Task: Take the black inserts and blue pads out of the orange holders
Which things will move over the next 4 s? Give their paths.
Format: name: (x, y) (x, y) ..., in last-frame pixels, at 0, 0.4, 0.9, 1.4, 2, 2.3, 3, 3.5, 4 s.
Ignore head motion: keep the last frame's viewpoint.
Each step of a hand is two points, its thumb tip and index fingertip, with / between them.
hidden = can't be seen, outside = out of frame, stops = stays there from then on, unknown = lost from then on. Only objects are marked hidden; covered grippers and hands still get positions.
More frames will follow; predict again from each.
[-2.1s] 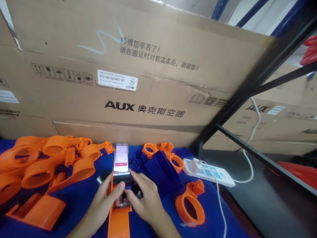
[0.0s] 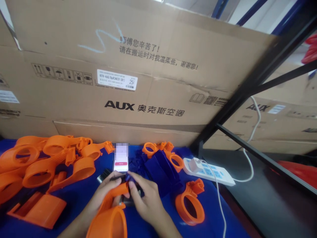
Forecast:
orange plastic holder: (109, 217) (115, 216) (118, 221) (102, 210) (102, 215) (113, 222) (92, 215) (85, 211) (88, 212)
black insert: (119, 177) (115, 176) (121, 182) (142, 168) (128, 184) hidden hidden hidden hidden
silver metal strip: hidden hidden hidden (105, 164) (106, 165) (124, 180) (145, 167) (125, 202) (124, 201)
small blue clip: (127, 178) (146, 168) hidden hidden hidden hidden hidden hidden hidden
right hand: (133, 182)/(129, 171) (144, 166)/(144, 167) (130, 186)/(127, 176) (143, 171)/(142, 168) (133, 189)/(130, 185) (130, 184)/(129, 179) (145, 171)/(148, 178) (132, 202)/(132, 202) (131, 205)/(132, 203)

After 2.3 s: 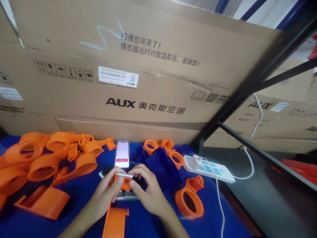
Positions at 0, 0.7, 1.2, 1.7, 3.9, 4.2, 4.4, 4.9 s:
orange plastic holder: (115, 213) (94, 205) (87, 202) (91, 203) (50, 206) stops
orange plastic holder: (44, 202) (44, 202) (44, 202) (44, 202) hidden (89, 226) (103, 224) (124, 204)
blue pad: hidden hidden hidden hidden hidden (99, 203) (109, 195) (129, 179)
black insert: hidden hidden hidden hidden hidden (98, 181) (108, 178) (131, 161)
silver metal strip: (125, 175) (145, 163) (127, 196) (125, 196) hidden hidden hidden hidden
left hand: (122, 174)/(125, 177) (101, 161)/(104, 165) (92, 156)/(97, 162) (96, 157)/(101, 163) unknown
right hand: (131, 178)/(130, 174) (146, 167)/(148, 173) (133, 196)/(133, 196) (131, 199)/(133, 197) outside/(78, 225) (121, 191)/(111, 175) (114, 190)/(114, 176) (130, 172)/(131, 164)

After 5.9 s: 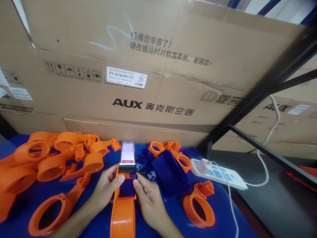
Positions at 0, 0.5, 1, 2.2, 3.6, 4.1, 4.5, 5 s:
orange plastic holder: (123, 210) (124, 211) (126, 215) hidden (123, 212) (123, 216) (124, 217) (118, 219)
blue pad: (127, 187) (127, 188) (129, 191) (173, 160) hidden hidden hidden hidden
black insert: (127, 169) (126, 169) (125, 174) hidden (124, 175) (125, 178) stops
small blue clip: hidden hidden hidden hidden hidden (131, 187) (132, 188) (131, 181)
left hand: (125, 174)/(129, 165) (124, 174)/(126, 165) (131, 180)/(130, 174) unknown
right hand: (133, 180)/(125, 171) (132, 181)/(125, 178) (134, 182)/(131, 187) (182, 164)/(180, 154) (156, 179)/(153, 167) (136, 189)/(134, 169) (135, 189)/(134, 168) (135, 189)/(132, 171)

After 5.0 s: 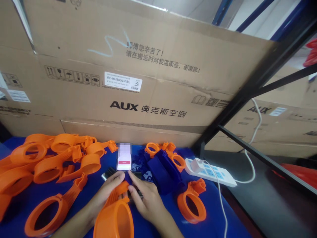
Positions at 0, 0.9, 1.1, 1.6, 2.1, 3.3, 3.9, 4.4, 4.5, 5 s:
orange plastic holder: (114, 216) (123, 216) (124, 218) (116, 210) (121, 217) (88, 203) (118, 218) (103, 203) (101, 203) (102, 200)
silver metal strip: hidden hidden hidden hidden hidden (91, 156) (130, 180) (141, 177) (130, 199) (124, 200)
small blue clip: (127, 179) (130, 180) (130, 184) (152, 165) hidden hidden hidden hidden hidden hidden
right hand: (132, 187)/(128, 169) (132, 188)/(130, 170) (132, 189)/(129, 171) (150, 165)/(148, 169) (133, 186)/(129, 173) (120, 190)/(120, 185) (130, 182)/(130, 180) (147, 176)/(146, 178) (138, 196)/(135, 197) (127, 205)/(128, 202)

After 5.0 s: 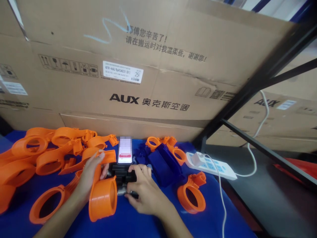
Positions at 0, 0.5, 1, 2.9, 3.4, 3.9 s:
orange plastic holder: (103, 192) (103, 192) (127, 177) (65, 212) (62, 209) (62, 209)
orange plastic holder: hidden hidden hidden hidden (100, 212) (137, 198)
left hand: (105, 151)/(104, 172) (107, 152)/(105, 170) (112, 157)/(112, 151) unknown
right hand: (128, 196)/(128, 194) (132, 188)/(127, 186) (131, 196)/(132, 164) (66, 222)/(72, 189) (115, 187)/(109, 164) (135, 164)/(134, 156)

